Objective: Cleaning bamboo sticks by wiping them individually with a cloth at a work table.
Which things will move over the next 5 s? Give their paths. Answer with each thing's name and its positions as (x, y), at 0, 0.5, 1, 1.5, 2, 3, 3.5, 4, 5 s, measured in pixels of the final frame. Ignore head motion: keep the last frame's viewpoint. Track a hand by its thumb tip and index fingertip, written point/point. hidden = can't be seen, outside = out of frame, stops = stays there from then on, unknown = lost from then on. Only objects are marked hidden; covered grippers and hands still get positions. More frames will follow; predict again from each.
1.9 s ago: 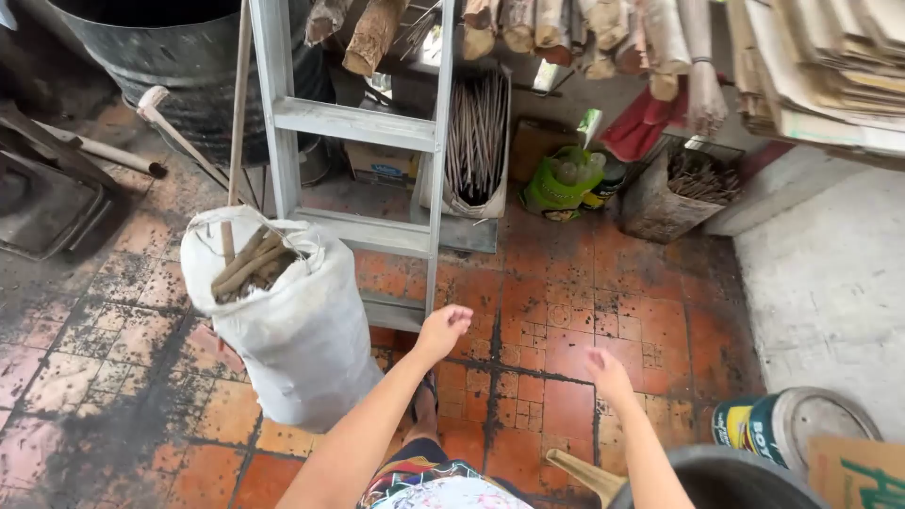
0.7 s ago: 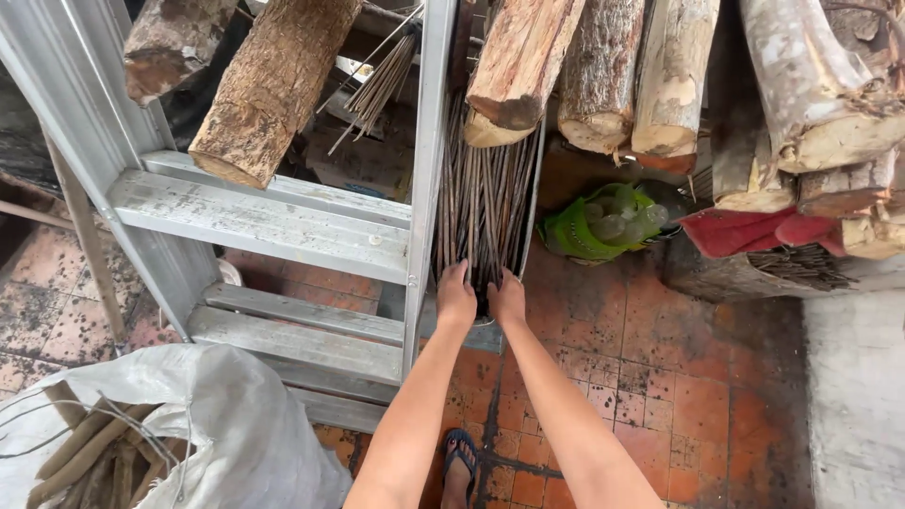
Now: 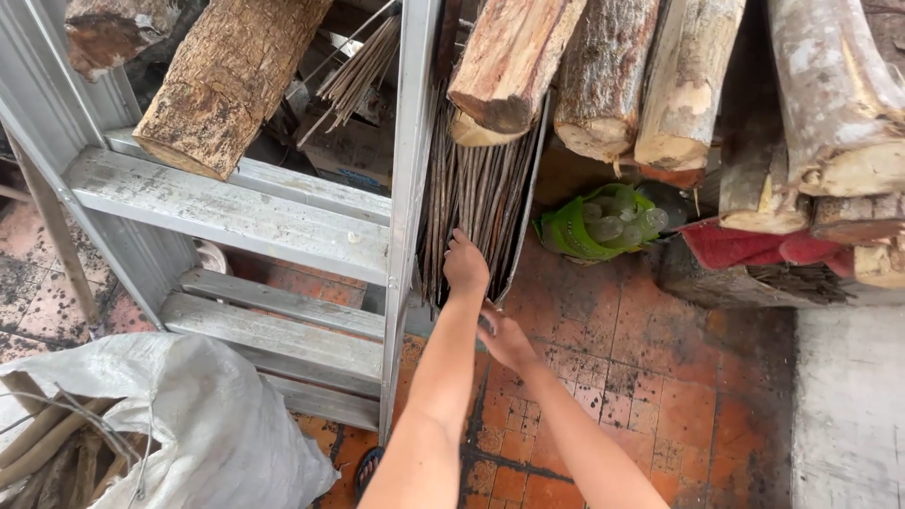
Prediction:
bundle of bamboo sticks: (464, 219) (461, 344) (522, 491) outside outside outside outside outside (457, 489)
left hand: (469, 256)/(453, 234) (456, 421)/(454, 448) outside outside outside outside outside outside/(478, 479) outside
right hand: (472, 326)/(473, 306) (500, 348)/(483, 342) outside/(470, 502) outside outside outside/(555, 506) outside outside outside

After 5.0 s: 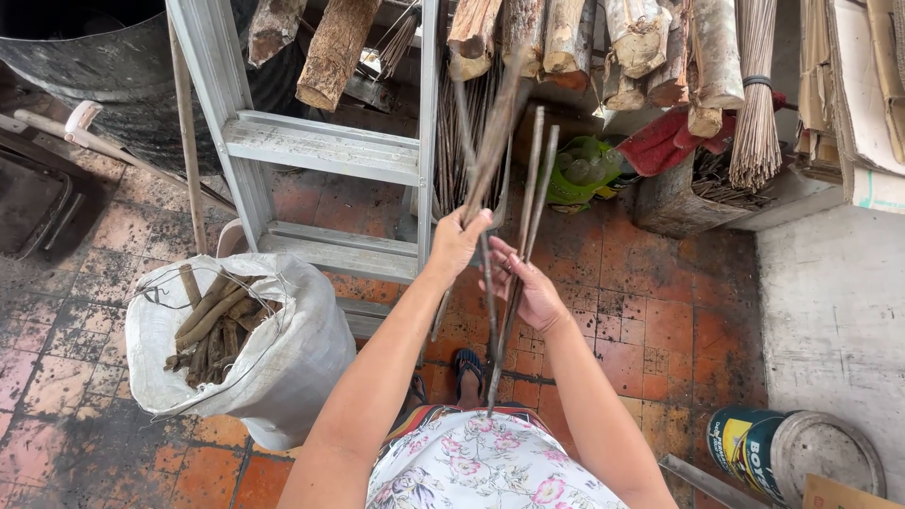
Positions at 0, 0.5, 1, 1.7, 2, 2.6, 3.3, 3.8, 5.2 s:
bundle of bamboo sticks: (474, 212) (476, 235) (470, 238) (455, 238) (446, 224) (435, 222) (452, 226) (443, 257) (473, 250)
small handful of bamboo sticks: hidden hidden hidden hidden hidden (500, 143) (562, 273) (593, 236) hidden
left hand: (497, 214)/(488, 229) (508, 251)/(501, 246) (493, 235)/(482, 252) (463, 244)/(465, 242) (455, 236)/(455, 236) (445, 225)/(447, 222) (476, 239)/(481, 235) (471, 262)/(461, 268) (489, 235)/(485, 233)
right hand: (511, 256)/(493, 240) (521, 229)/(501, 215) (518, 221)/(497, 211) (486, 192)/(489, 185) (464, 179)/(484, 174) (502, 171)/(498, 174) (530, 327)/(516, 322) (568, 303)/(544, 305) (465, 320)/(474, 317)

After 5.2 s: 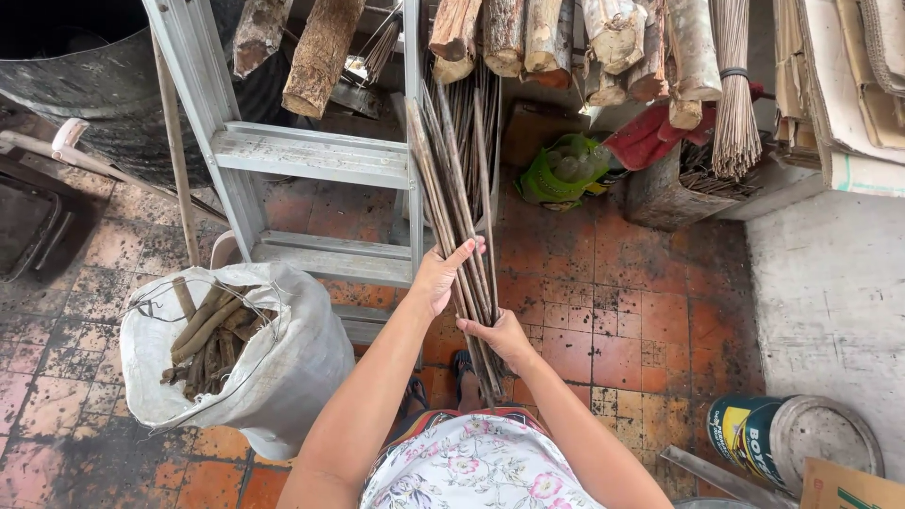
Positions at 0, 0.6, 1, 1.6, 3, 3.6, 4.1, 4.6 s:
bundle of bamboo sticks: (461, 254) (471, 248) (464, 242) (461, 241) (452, 240) (430, 235) (442, 232) (449, 227)
left hand: (476, 239)/(472, 237) (444, 221)/(452, 210) (476, 228)/(462, 225) (449, 213)/(456, 211) (476, 229)/(469, 223) (450, 215)/(453, 234) (481, 234)/(476, 229) (479, 217)/(471, 212)
right hand: (456, 324)/(465, 321) (464, 297)/(465, 304) (466, 303)/(468, 310) (462, 304)/(462, 316) (485, 300)/(477, 295) (498, 293)/(488, 285) (502, 286)/(492, 265) (484, 307)/(482, 284)

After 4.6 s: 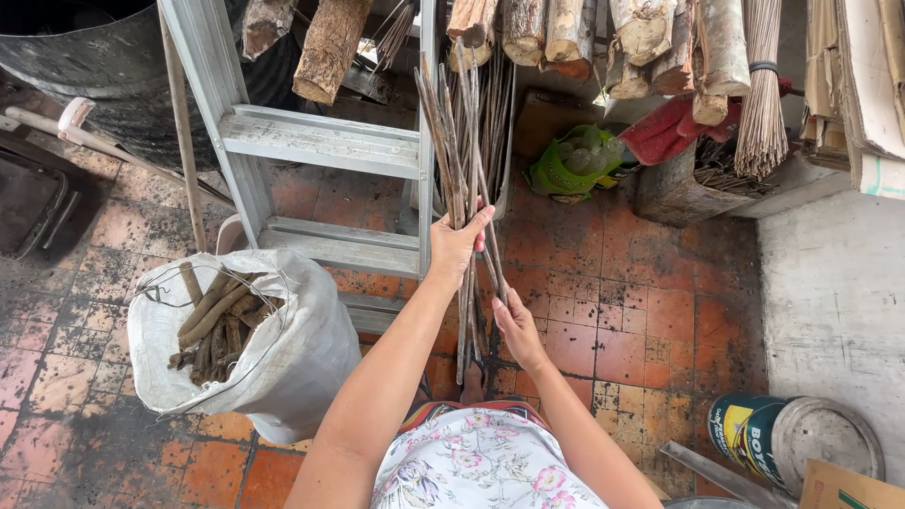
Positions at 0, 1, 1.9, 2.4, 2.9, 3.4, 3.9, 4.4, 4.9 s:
bundle of bamboo sticks: (464, 219) (442, 243) (440, 215) (417, 237) (487, 250) (461, 244) (455, 272) (456, 257) (444, 249)
pair of thin bamboo sticks: hidden hidden (487, 147) (543, 212) (495, 229) hidden hidden hidden hidden
left hand: (496, 210)/(487, 205) (457, 239)/(459, 242) (454, 207)/(459, 213) (438, 231)/(438, 236) (518, 240)/(518, 243) (479, 267)/(477, 261) (479, 289)/(474, 280) (470, 253)/(475, 252) (460, 248)/(462, 249)
right hand: (496, 301)/(496, 279) (470, 174)/(474, 172) (484, 176)/(487, 181) (573, 295)/(563, 288) (536, 328)/(542, 298) (566, 271)/(564, 263) (523, 199)/(513, 162) (482, 286)/(461, 278) (481, 181)/(481, 174)

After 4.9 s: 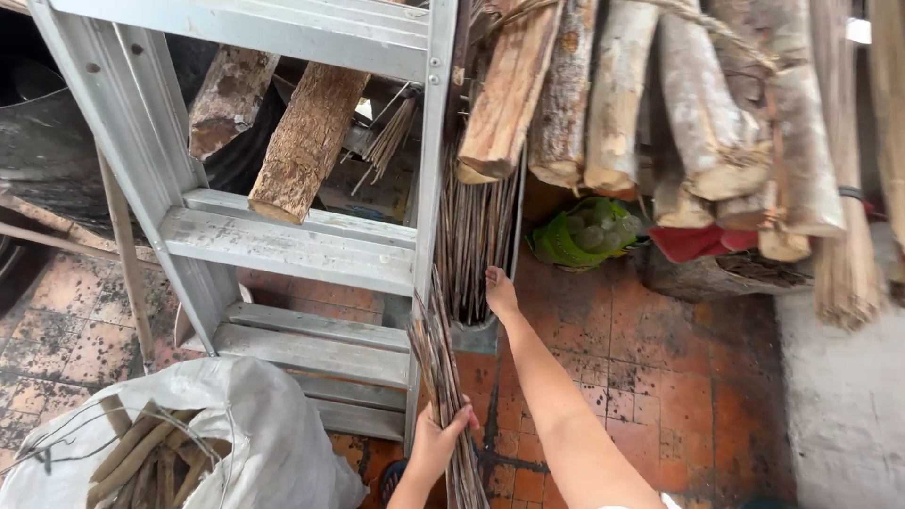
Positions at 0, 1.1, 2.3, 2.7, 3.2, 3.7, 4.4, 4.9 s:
bundle of bamboo sticks: (447, 403) (430, 395) (565, 442) (491, 492) outside outside outside outside
pale bamboo stick: hidden hidden (624, 464) (561, 448) (478, 433) outside outside outside
left hand: (468, 405)/(471, 403) (451, 399)/(455, 397) (584, 474)/(579, 424) outside/(521, 493) outside outside outside outside
right hand: (489, 280)/(489, 269) (476, 258)/(470, 265) (718, 477)/(709, 465) (824, 461)/(705, 405) outside outside outside outside

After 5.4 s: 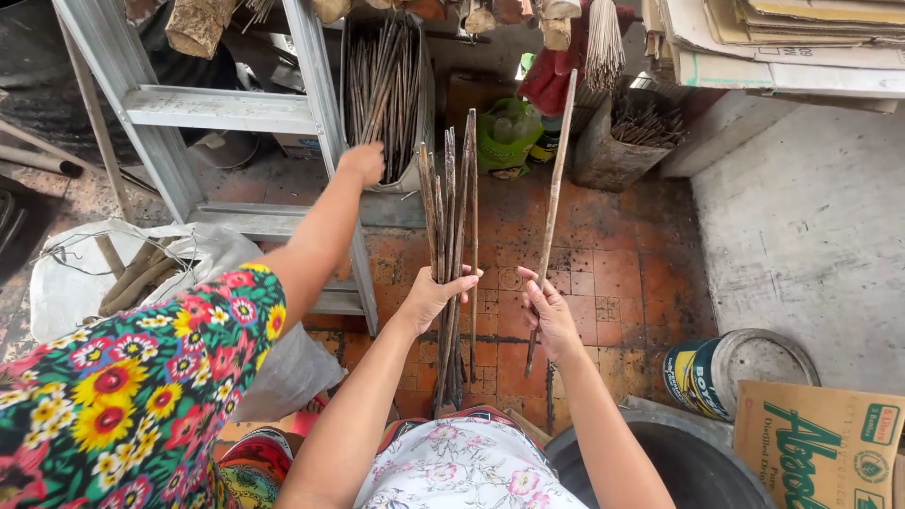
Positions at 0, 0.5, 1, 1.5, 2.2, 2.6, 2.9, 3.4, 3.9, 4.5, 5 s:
bundle of bamboo sticks: (448, 269) (440, 267) (356, 244) (295, 218) (308, 174) (303, 165) (308, 169) (319, 155) (317, 147) (285, 154) (341, 185)
pale bamboo stick: (552, 223) (520, 224) (437, 228) (370, 201) (340, 177) hidden hidden hidden hidden hidden hidden
pair of thin bamboo sticks: hidden hidden hidden hidden hidden hidden hidden hidden (387, 116) (407, 146) (401, 185)
left hand: (482, 279)/(476, 269) (472, 275)/(464, 268) (381, 239)/(376, 239) (314, 206)/(314, 204) (328, 154)/(325, 166) (318, 155)/(319, 156) (323, 168)/(325, 170) (335, 154)/(333, 154) (335, 147)/(335, 147) (307, 152)/(307, 158) (336, 179)/(360, 161)
right hand: (531, 283)/(523, 269) (507, 281)/(495, 269) (439, 264)/(439, 245) (371, 240)/(370, 225) (355, 219)/(353, 209) (371, 152)/(372, 157) (395, 136)/(397, 131) (393, 147)/(401, 136) (384, 136)/(387, 144) (416, 186)/(406, 188) (426, 256)/(411, 264)

